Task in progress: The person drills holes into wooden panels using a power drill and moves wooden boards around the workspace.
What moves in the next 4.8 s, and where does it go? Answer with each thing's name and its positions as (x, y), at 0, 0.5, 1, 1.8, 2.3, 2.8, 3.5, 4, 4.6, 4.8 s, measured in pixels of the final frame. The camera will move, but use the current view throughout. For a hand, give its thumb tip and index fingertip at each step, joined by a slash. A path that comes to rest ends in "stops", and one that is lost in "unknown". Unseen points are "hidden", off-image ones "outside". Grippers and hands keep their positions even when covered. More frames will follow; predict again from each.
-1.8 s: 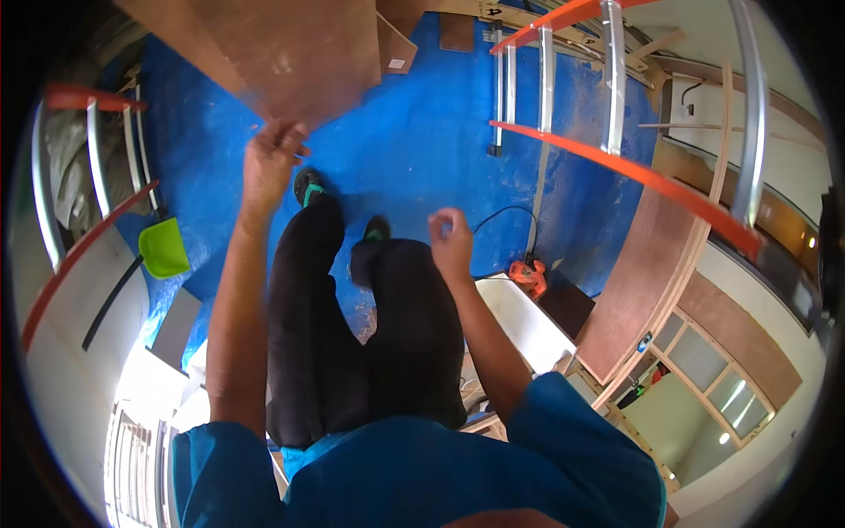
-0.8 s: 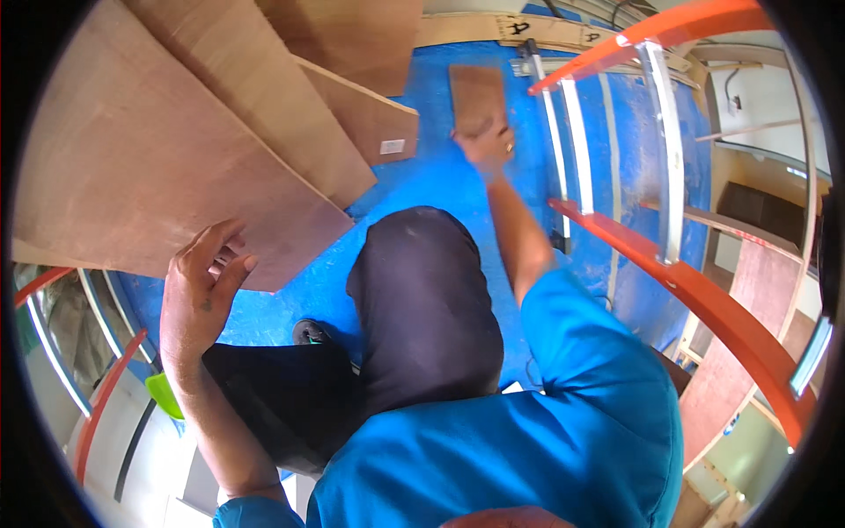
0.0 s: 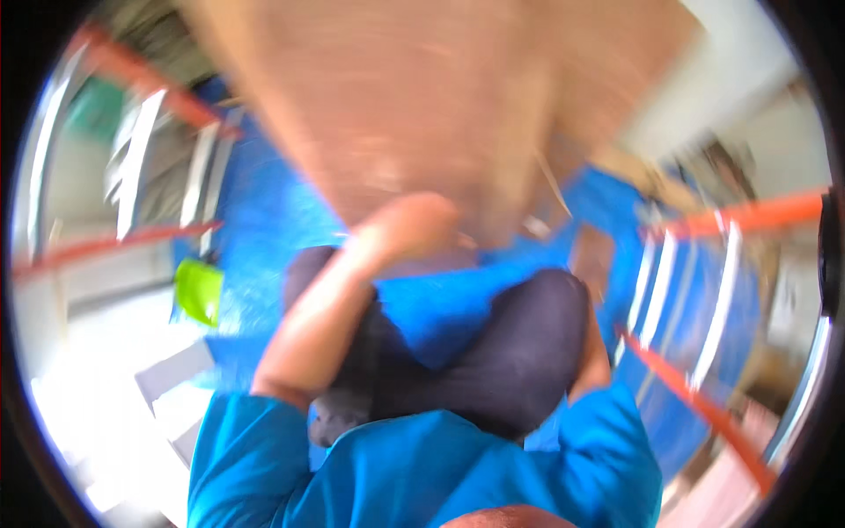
small dark plywood piece: (590, 260) (563, 303) (441, 383) outside outside outside outside outside outside outside
long plywood board with wooden strip: (389, 106) (389, 106) (389, 106) (395, 124) (436, 178) (349, 356) (231, 527) outside outside (208, 512)
left hand: (454, 250)/(431, 239) (456, 285)/(446, 265) (456, 384)/(465, 378) (312, 522)/(311, 507) outside outside outside outside stops
right hand: (541, 269)/(576, 253) (559, 328)/(590, 303) (477, 430)/(510, 354) outside (443, 3)/outside outside/(231, 490) unknown

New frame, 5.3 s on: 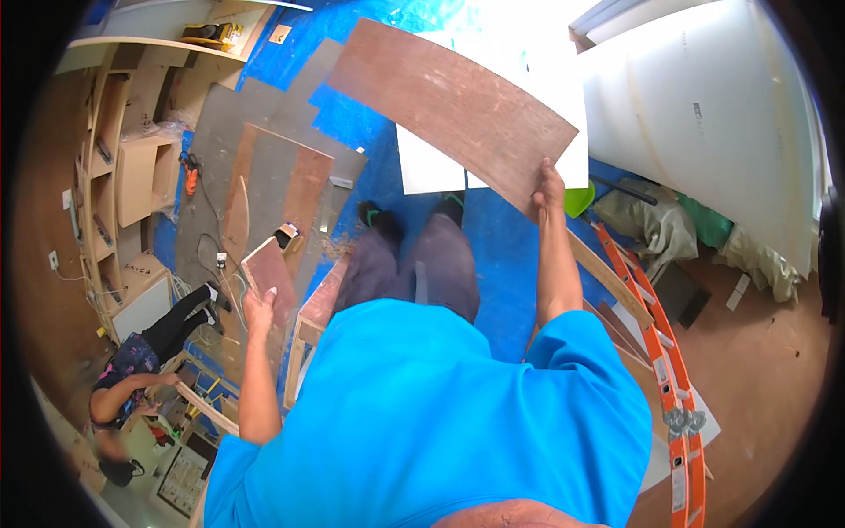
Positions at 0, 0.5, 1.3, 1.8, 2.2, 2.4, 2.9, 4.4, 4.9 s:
small dark plywood piece: (269, 277) (302, 283) (307, 250) (243, 270) (215, 222) (197, 168) (179, 84) (106, 81) (112, 52)
long plywood board with wooden strip: (452, 108) (457, 111) (447, 102) (449, 91) (449, 91) (449, 91) hidden hidden hidden
left hand: (272, 292)/(261, 288) (302, 301)/(290, 291) (307, 264)/(296, 257) (230, 275)/(226, 273) (198, 228)/(199, 225) (184, 178)/(182, 175) (171, 118)/(175, 117) (99, 106)/(105, 101) (115, 63)/(112, 65)
right hand: (546, 158)/(542, 155) (544, 156)/(543, 157) (472, 202)/(479, 204) (382, 157)/(387, 158) (248, 156)/(256, 157) (204, 144)/(213, 144) (182, 71)/(191, 69) (106, 68)/(113, 62) (114, 53)/(113, 43)

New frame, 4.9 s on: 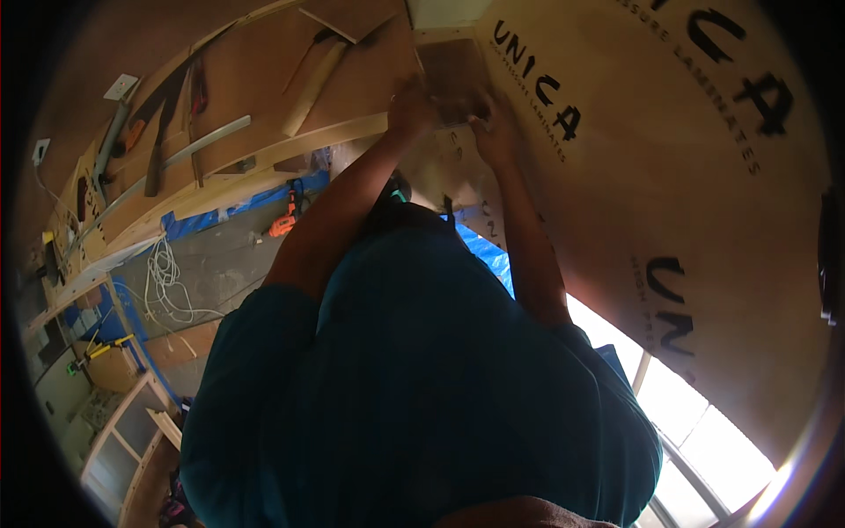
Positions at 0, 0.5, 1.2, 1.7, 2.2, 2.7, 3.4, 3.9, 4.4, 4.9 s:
small dark plywood piece: (453, 77) (454, 73) (450, 65) (246, 82) (251, 70) stops
small light plywood piece: (351, 16) (351, 16) (351, 16) (340, 11) (414, 69) (441, 60) (453, 75) (452, 58) (449, 59) (449, 69)
left hand: (432, 99)/(419, 78) (427, 100)/(429, 80) (444, 92)/(436, 83) (226, 106)/(224, 103) (346, 101)/(342, 75) (409, 99)/(403, 75) (430, 62)/(432, 39) (455, 95)/(454, 61) (434, 92)/(432, 66) (441, 96)/(438, 67)
right hand: (468, 116)/(484, 91) (467, 125)/(473, 102) (460, 117)/(468, 97) (365, 23)/(382, 22) (453, 71)/(457, 70) (438, 118)/(455, 90) (441, 146)/(458, 133) (464, 106)/(468, 111) (463, 99)/(465, 114) (470, 100)/(462, 110)

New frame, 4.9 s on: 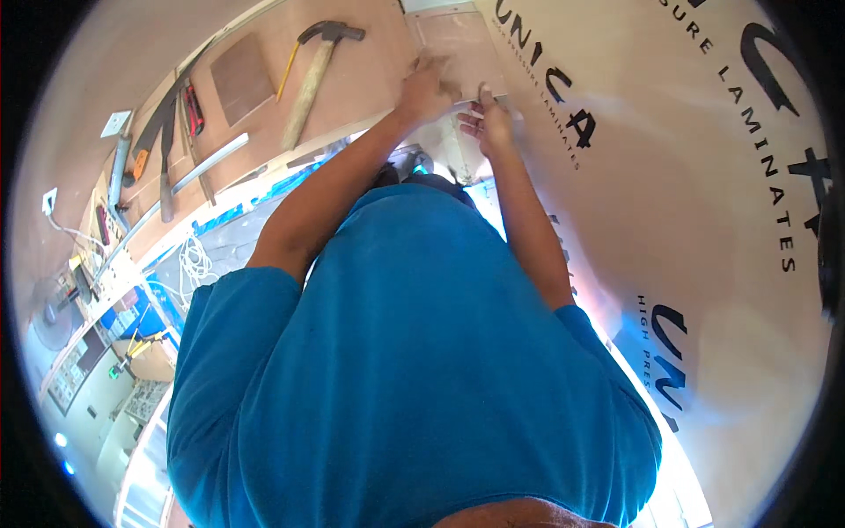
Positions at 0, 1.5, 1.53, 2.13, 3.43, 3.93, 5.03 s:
small light plywood piece: (458, 55) (230, 74) (230, 74) (230, 74) hidden hidden hidden
left hand: (450, 86)/(445, 54) (308, 134)/(311, 131) (333, 161)/(338, 159) (400, 293)/(428, 294) (443, 266)/(442, 261) (484, 268)/(484, 259) (523, 341)/(523, 333)
right hand: (484, 88)/(477, 97) (428, 230)/(424, 228) (420, 226)/(415, 225) (495, 318)/(477, 281) (310, 276)/(306, 277) (370, 336)/(368, 332) (409, 368)/(405, 362)

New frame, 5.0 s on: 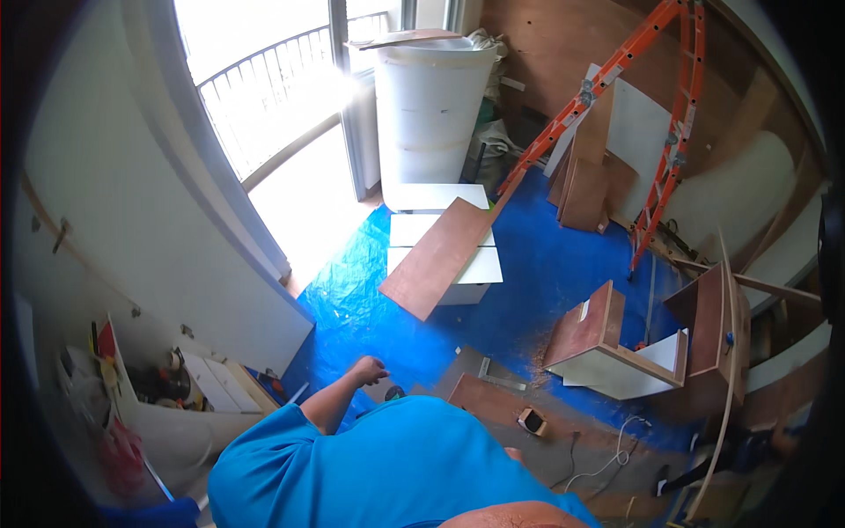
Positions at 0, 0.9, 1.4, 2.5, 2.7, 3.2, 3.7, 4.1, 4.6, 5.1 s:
left hand: (388, 373)/(384, 372) (416, 363)/(406, 361) (494, 353)/(494, 353) (495, 222)/(492, 227) (486, 243)/(485, 250) (526, 249)/(524, 256) (520, 249)/(523, 255) (526, 254)/(530, 257) (527, 224)/(526, 230) (548, 221)/(548, 228)
right hand: (499, 444)/(497, 448) (459, 478)/(451, 481) (490, 479)/(480, 481) (574, 314)/(572, 315) (581, 308)/(580, 309) (609, 238)/(607, 241) (575, 200)/(572, 204) (536, 186)/(535, 187) (515, 179)/(515, 182) (513, 165)/(513, 167)

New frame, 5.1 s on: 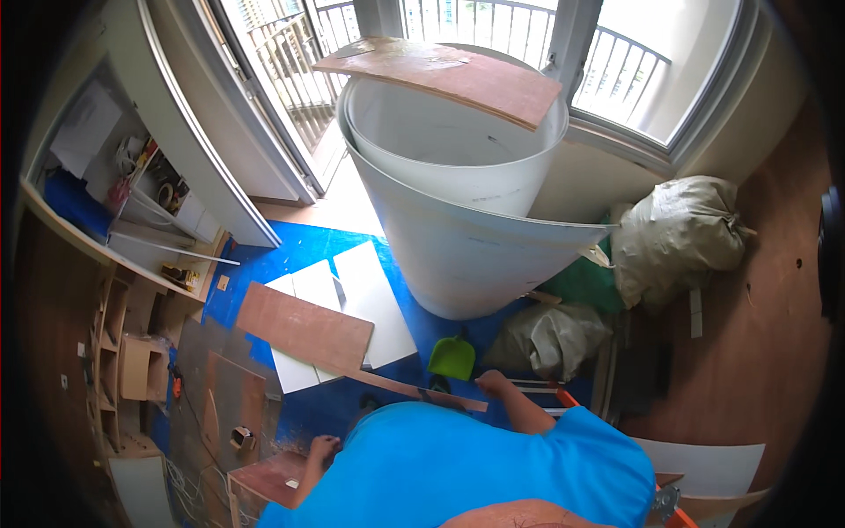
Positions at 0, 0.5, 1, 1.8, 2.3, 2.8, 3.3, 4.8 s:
glue-stained plywood board: (442, 73) (416, 77) (397, 56) (213, 374) (214, 421) (212, 410) (201, 413) (107, 317)
left hand: (339, 439)/(337, 439) (344, 425)/(344, 425) (342, 445)/(345, 448) (190, 498)/(180, 467) (222, 512)/(213, 500) (230, 510)/(220, 499) (221, 498)/(212, 489) (104, 374)/(104, 371)
right hand: (472, 385)/(477, 386) (475, 120)/(475, 82) (501, 85)/(486, 69) (279, 311)/(260, 315) (255, 349)/(248, 325) (249, 338)/(245, 329) (237, 337)/(236, 336) (130, 275)/(130, 274)

